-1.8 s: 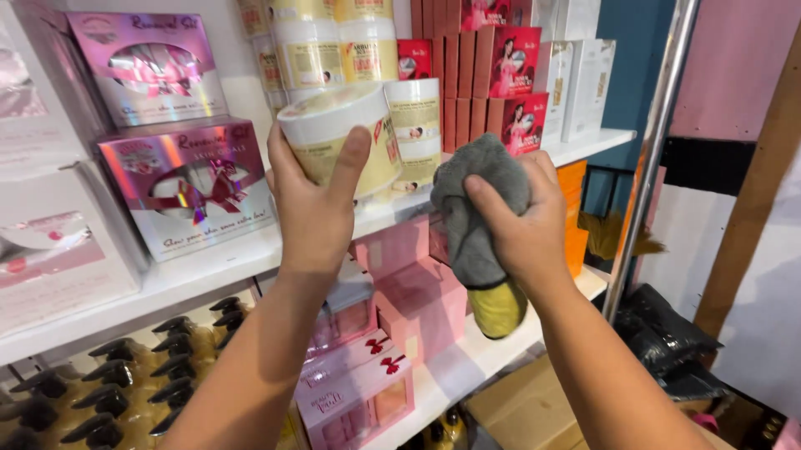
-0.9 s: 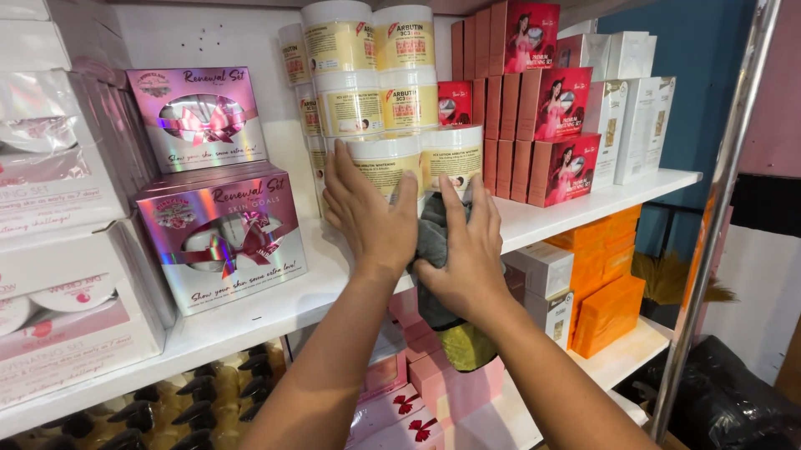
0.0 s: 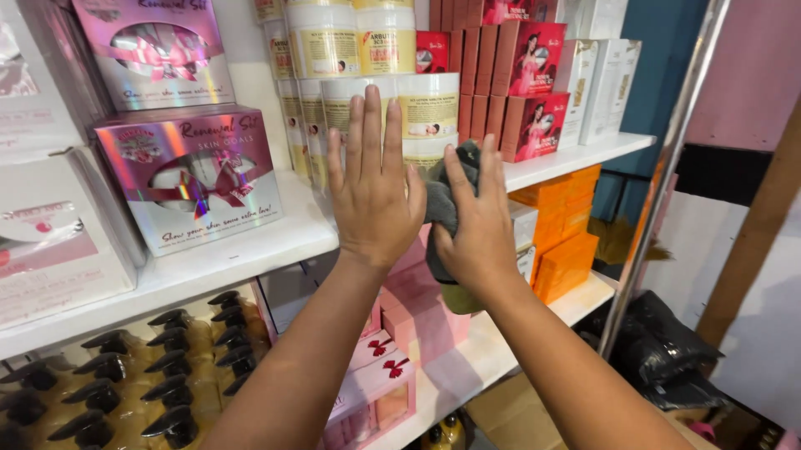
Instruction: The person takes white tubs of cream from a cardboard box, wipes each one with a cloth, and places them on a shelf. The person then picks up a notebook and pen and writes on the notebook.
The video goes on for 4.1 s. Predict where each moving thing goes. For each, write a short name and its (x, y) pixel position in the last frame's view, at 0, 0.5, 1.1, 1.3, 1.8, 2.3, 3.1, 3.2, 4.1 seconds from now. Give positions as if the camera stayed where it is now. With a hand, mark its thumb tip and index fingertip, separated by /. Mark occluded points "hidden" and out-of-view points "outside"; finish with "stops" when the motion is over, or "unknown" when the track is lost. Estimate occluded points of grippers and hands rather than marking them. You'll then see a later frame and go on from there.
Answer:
grey and yellow cloth: (448, 231) (605, 293) outside outside outside outside outside outside outside
left hand: (409, 164)/(386, 100) (539, 242)/(559, 173) (734, 318)/(792, 246) (758, 331)/outside (768, 382)/(780, 310) (760, 443)/(776, 382) outside outside outside
right hand: (437, 221)/(447, 147) (590, 286)/(631, 207) outside outside outside outside outside outside outside

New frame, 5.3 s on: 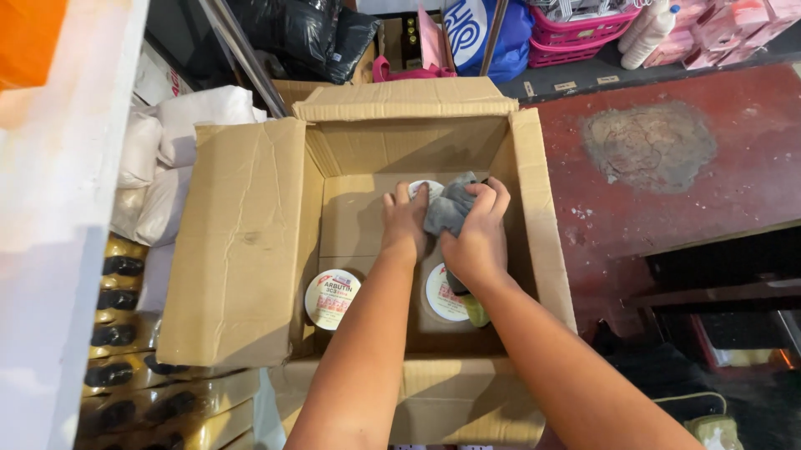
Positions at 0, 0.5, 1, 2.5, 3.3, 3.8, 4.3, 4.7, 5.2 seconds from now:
grey and yellow cloth: (453, 225) (467, 242) (276, 266) (350, 417) hidden hidden hidden hidden hidden
white cream tub with yellow label: (425, 198) (409, 230) hidden outside hidden hidden hidden hidden hidden
left hand: (423, 228)/(427, 183) (432, 247)/(395, 209) (289, 243)/(284, 181) (21, 392)/outside unknown
right hand: (446, 236)/(473, 190) (468, 230)/(492, 183) (251, 333)/(218, 214) (246, 211)/(211, 243) unknown

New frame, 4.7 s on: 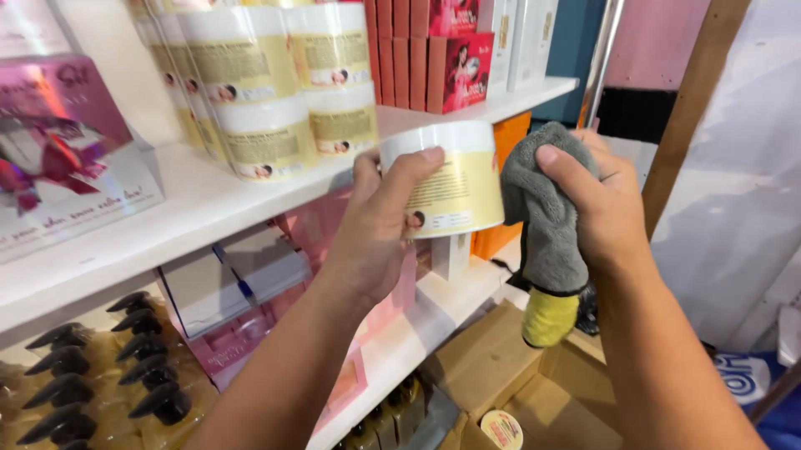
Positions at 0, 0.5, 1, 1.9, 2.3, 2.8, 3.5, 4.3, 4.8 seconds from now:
grey and yellow cloth: (548, 225) (453, 117) (420, 109) (421, 140) (422, 146) (515, 148) (699, 278) (730, 424) outside
white cream tub with yellow label: (444, 177) outside outside outside outside outside hidden hidden hidden
left hand: (419, 155)/(413, 149) outside outside (379, 63)/outside (384, 67)/outside (447, 93)/outside (652, 242)/(654, 136) (700, 429)/(723, 363) outside/(665, 411)
right hand: (553, 150)/(535, 152) (410, 59)/outside (386, 35)/outside (398, 78)/outside (400, 82)/(394, 2) (488, 112)/(513, 4) (722, 231)/(793, 154) (708, 419)/(788, 377) outside

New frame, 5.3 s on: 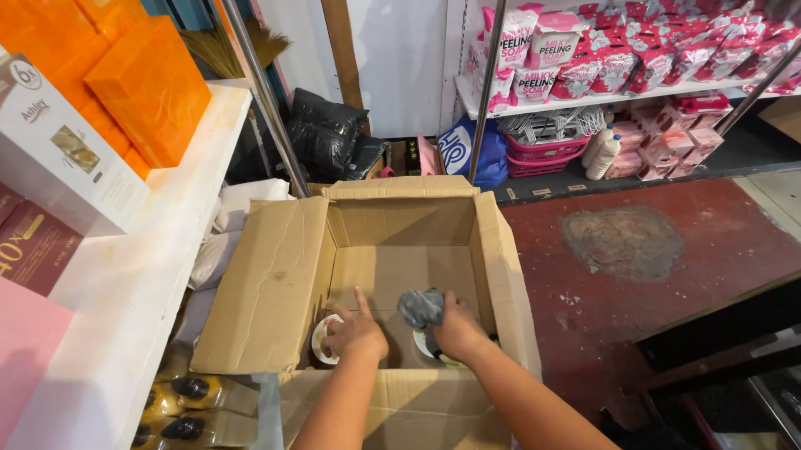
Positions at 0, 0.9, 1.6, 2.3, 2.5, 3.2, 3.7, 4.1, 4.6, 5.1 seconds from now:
grey and yellow cloth: (425, 315) (424, 317) (435, 293) (377, 297) (315, 347) (231, 356) hidden outside (25, 385) hidden
white cream tub with yellow label: (329, 339) (378, 293) (382, 279) hidden hidden (116, 395) outside outside outside outside
left hand: (373, 342)/(354, 279) (383, 340)/(384, 293) (393, 306)/(373, 262) (343, 273)/(332, 228) (271, 312)/(295, 248) unknown
right hand: (431, 329)/(441, 301) (422, 315)/(433, 282) (438, 303)/(452, 264) (388, 367)/(403, 245) (294, 432)/(277, 291) (133, 273)/(135, 261) unknown

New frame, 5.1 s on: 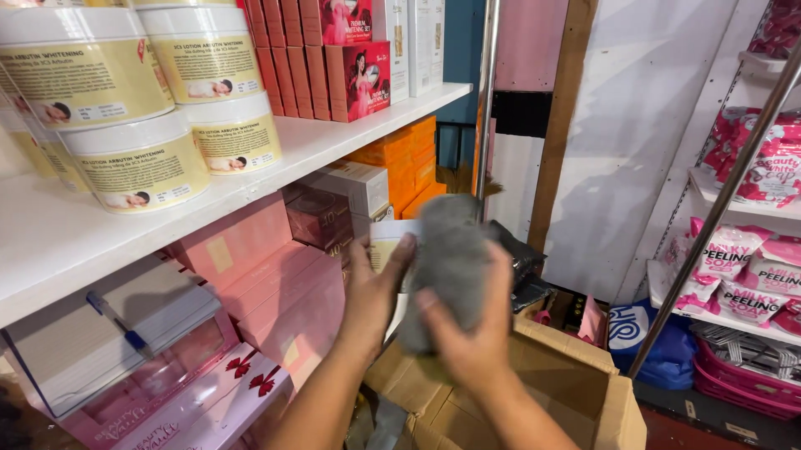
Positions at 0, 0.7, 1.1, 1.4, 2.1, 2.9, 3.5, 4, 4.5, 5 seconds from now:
grey and yellow cloth: (447, 275) (469, 298) (447, 268) (441, 236) (195, 190) (211, 181) (222, 195) (260, 155) (412, 173) (509, 246)
white cream tub with yellow label: (393, 252) (429, 273) (387, 266) (328, 237) outside outside outside outside outside hidden
left hand: (405, 249)/(389, 239) (416, 255)/(413, 242) (401, 257)/(370, 236) (332, 235)/(315, 190) outside outside (71, 44)/outside (119, 79)/outside (354, 145)/(348, 70) (449, 202)/(460, 141)
right hand: (438, 283)/(472, 244) (481, 253)/(452, 247) (439, 240)/(451, 215) (467, 172)/(434, 170) (149, 176)/outside (136, 166)/(72, 18) (146, 170)/(75, 28) (220, 146)/(181, 4) (403, 159)/(426, 73) (501, 242)/(523, 172)

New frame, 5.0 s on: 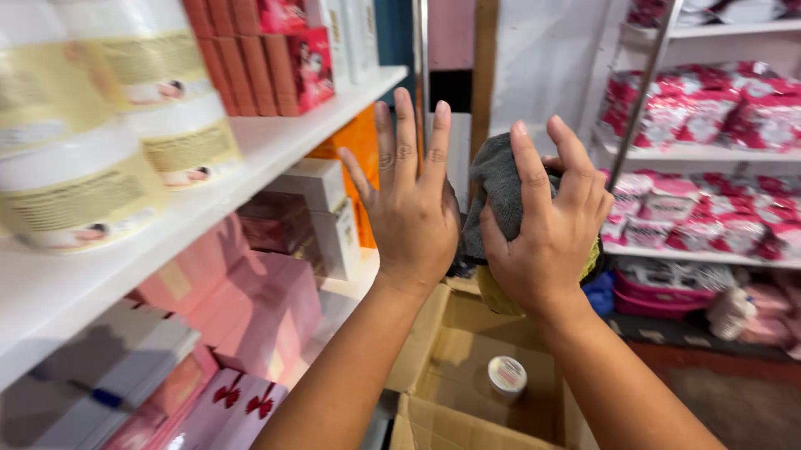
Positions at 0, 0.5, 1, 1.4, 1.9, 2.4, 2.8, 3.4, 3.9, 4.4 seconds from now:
grey and yellow cloth: (507, 206) (567, 288) (563, 330) (565, 347) (569, 348) (568, 346) (569, 340) (525, 308) (485, 334) (447, 310)
white cream tub with yellow label: (506, 376) (506, 376) (506, 376) (506, 376) (506, 376) (535, 377) (516, 359) (470, 304) (432, 338) (409, 366)
left hand: (435, 173)/(444, 105) (505, 259)/(510, 212) (528, 316)/(505, 269) (544, 339)/(523, 288) (550, 345)/(542, 304) (542, 380)/(544, 339) (542, 353)/(520, 327) (510, 300)/(486, 269) (422, 314)/(403, 264) (401, 326)/(391, 279)
right hand: (493, 205)/(518, 128) (565, 284)/(592, 245) (565, 323)/(582, 296) (564, 341)/(577, 312) (563, 349)/(576, 318) (562, 345)/(577, 320) (571, 336)/(588, 312) (512, 327)/(541, 283) (470, 273)/(452, 270) (426, 292)/(386, 284)

